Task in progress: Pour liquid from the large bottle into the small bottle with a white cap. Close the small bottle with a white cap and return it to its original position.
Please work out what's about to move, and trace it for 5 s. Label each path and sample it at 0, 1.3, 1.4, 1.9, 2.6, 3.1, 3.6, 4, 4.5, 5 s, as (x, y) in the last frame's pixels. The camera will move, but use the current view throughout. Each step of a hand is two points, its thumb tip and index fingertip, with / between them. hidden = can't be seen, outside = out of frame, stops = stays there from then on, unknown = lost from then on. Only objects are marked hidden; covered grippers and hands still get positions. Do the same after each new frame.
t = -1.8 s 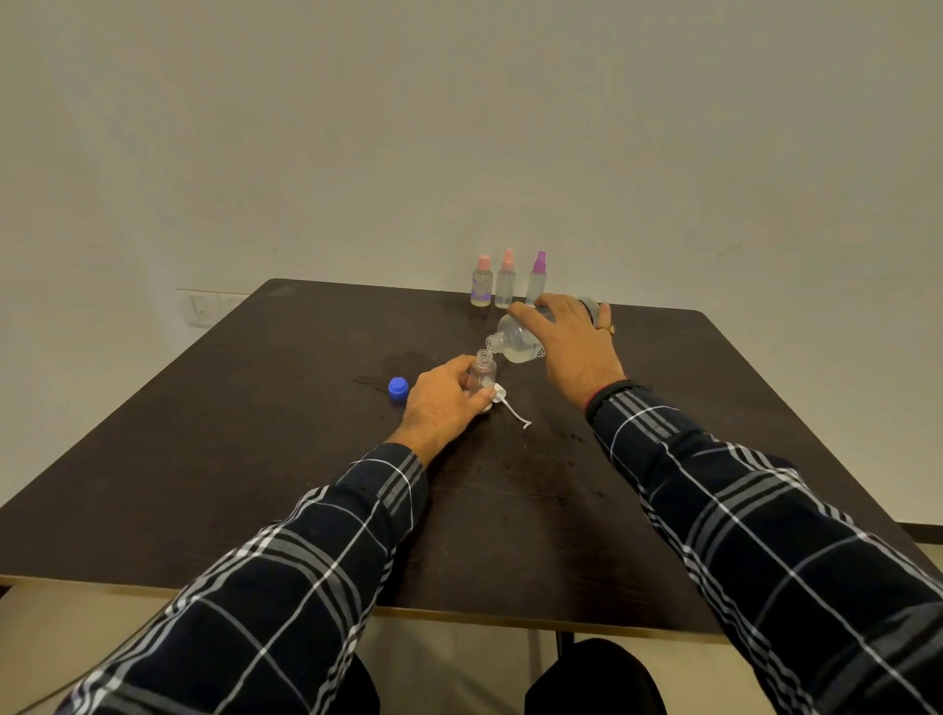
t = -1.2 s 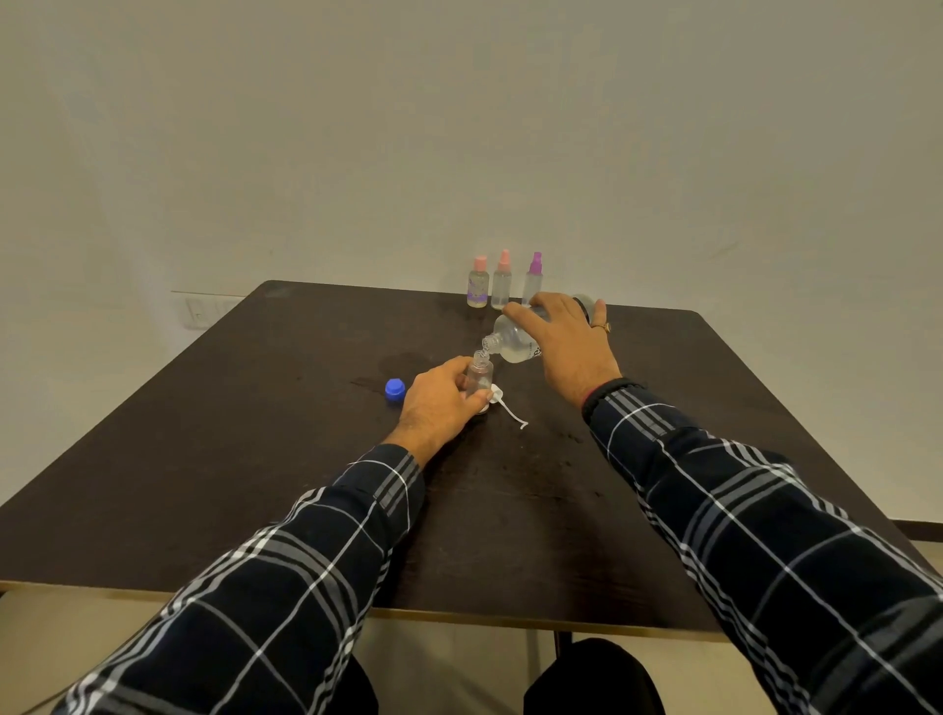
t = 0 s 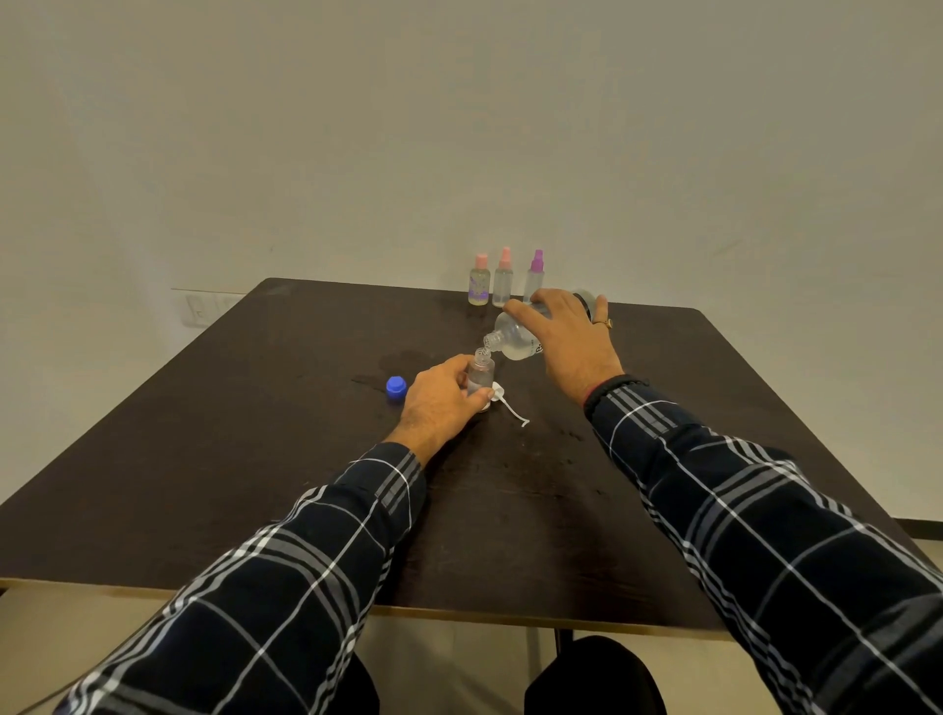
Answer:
large clear bottle with blue label: (535, 329) (533, 328) (533, 329) (534, 331) (547, 344) stops
white spray cap with tube: (497, 392) (497, 392) (497, 392) (497, 392) (497, 392) (497, 392) (486, 364) (511, 302) (518, 292) (482, 331)
left hand: (492, 389)/(479, 361) (491, 390)/(478, 364) (492, 390)/(478, 363) (494, 389)/(477, 361) (491, 389)/(476, 365) (491, 390)/(477, 365) (475, 393)/(464, 366) stops
right hand: (555, 346)/(512, 300) (555, 345)/(510, 301) (554, 345)/(511, 301) (557, 349)/(513, 304) (527, 355)/(560, 315) (507, 374)/(505, 377) (491, 372)/(486, 355) (506, 309)/(506, 294) (510, 305)/(515, 283) (476, 345)/(476, 322)

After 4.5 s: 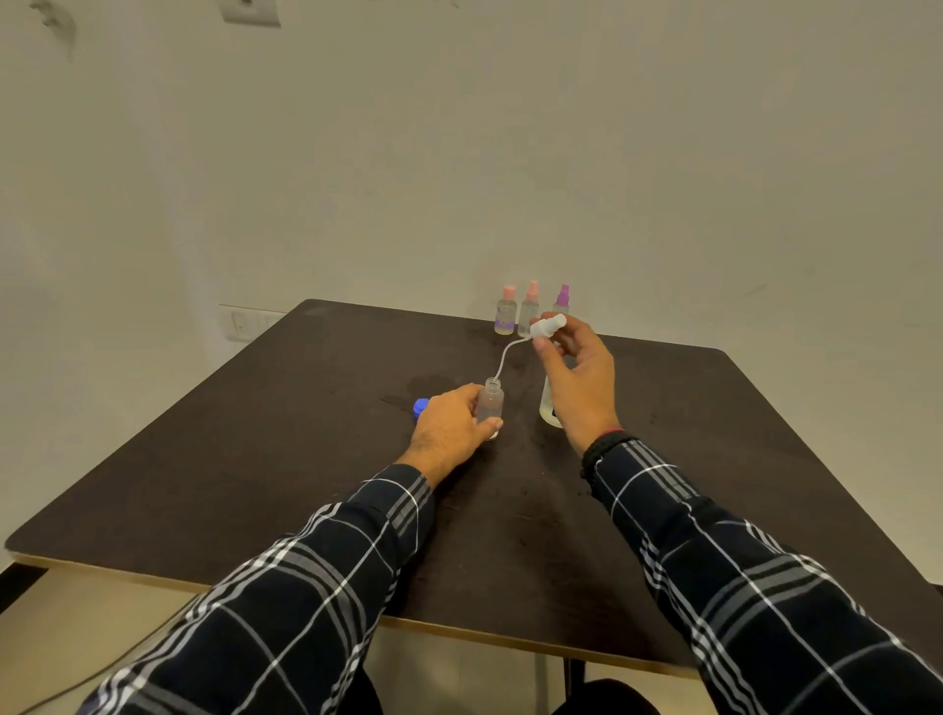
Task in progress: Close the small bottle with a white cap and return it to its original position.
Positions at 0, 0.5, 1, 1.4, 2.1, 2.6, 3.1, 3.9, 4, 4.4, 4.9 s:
white spray cap with tube: (547, 326) (509, 361) (495, 375) stops
right hand: (538, 338)/(544, 317) (504, 373)/(504, 352) (492, 387)/(494, 372) (486, 387)/(496, 382) (485, 388)/(496, 382) (489, 383)/(485, 370) (476, 378)/(503, 359) (487, 390)/(494, 386) (479, 390)/(498, 384) (479, 385)/(499, 380) (484, 388)/(487, 380)

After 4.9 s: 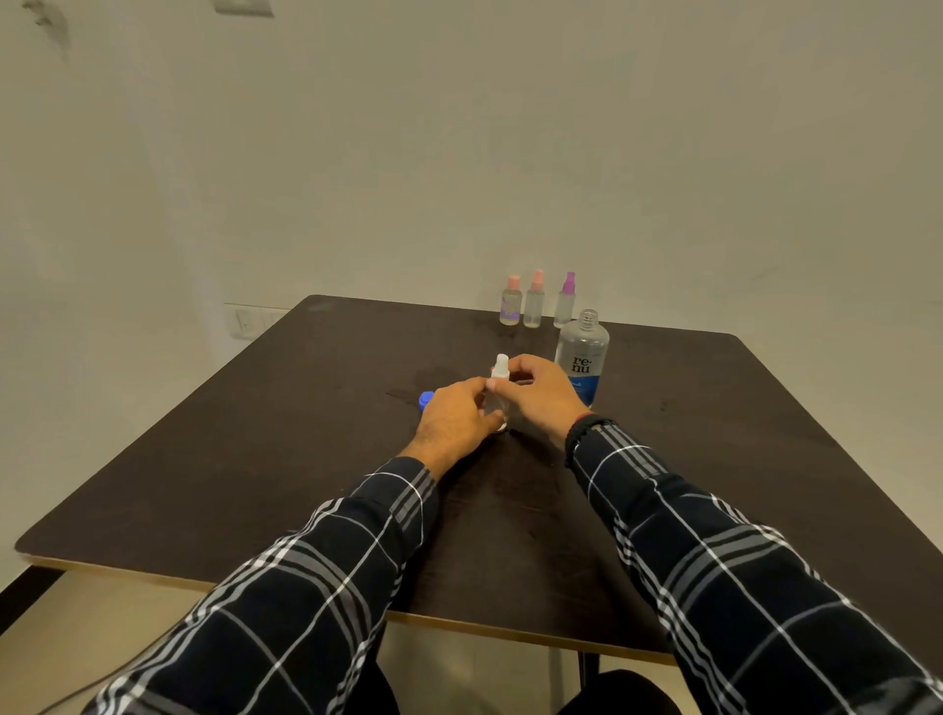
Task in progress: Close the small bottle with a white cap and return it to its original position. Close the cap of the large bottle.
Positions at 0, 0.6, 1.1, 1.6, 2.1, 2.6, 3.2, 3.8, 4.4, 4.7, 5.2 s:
large clear bottle with blue label: (581, 361) (581, 361) (579, 350) (576, 337) (577, 332) (576, 332) (575, 332) (575, 343) (579, 374) stops
small clear bottle: (497, 404) (498, 402) (504, 346) (488, 308) (491, 300) stops
white spray cap with tube: (501, 367) (501, 369) (507, 320) (487, 287) (489, 279) stops
blue bottle cap: (426, 400) (426, 400) (426, 400) (426, 400) (426, 400) (426, 400) (426, 400) (426, 400) (525, 314) (593, 311) (587, 319)
left hand: (503, 414)/(494, 386) (507, 413)/(493, 393) (506, 361)/(500, 343) (492, 321)/(482, 309) (492, 314)/(475, 302) (487, 310)/(472, 298) (478, 319)/(469, 304) (454, 392)/(456, 377) (532, 325)/(539, 303) (598, 321)/(598, 296) (592, 330)/(590, 310)
right hand: (489, 379)/(492, 370) (563, 370)/(631, 346) (555, 373)/(588, 351) (553, 368)/(586, 347) (553, 370)/(586, 351) (554, 371)/(586, 353) (554, 370)/(588, 352) (552, 381)/(582, 365) (552, 411)/(581, 385) stops

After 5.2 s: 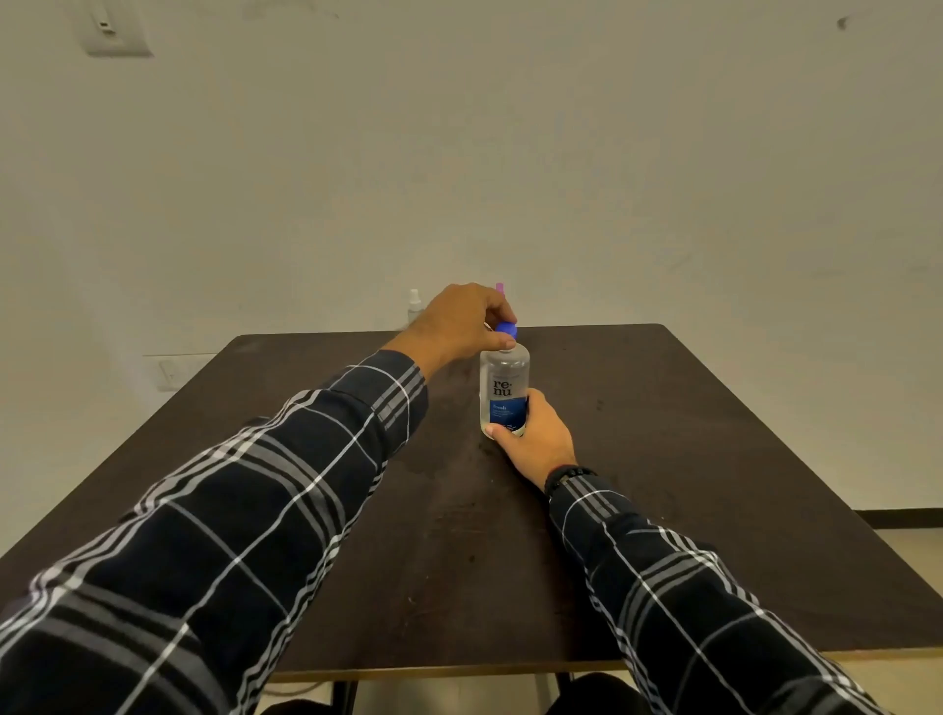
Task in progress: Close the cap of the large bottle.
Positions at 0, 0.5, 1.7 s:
large clear bottle with blue label: (504, 388) (504, 386) (566, 313)
blue bottle cap: (505, 332) (505, 331) (573, 271)
left hand: (513, 341)/(509, 322) (512, 351)/(513, 312) (407, 316)/(387, 302)
right hand: (487, 425)/(514, 395) (480, 416)/(514, 380) (545, 332)/(571, 313)

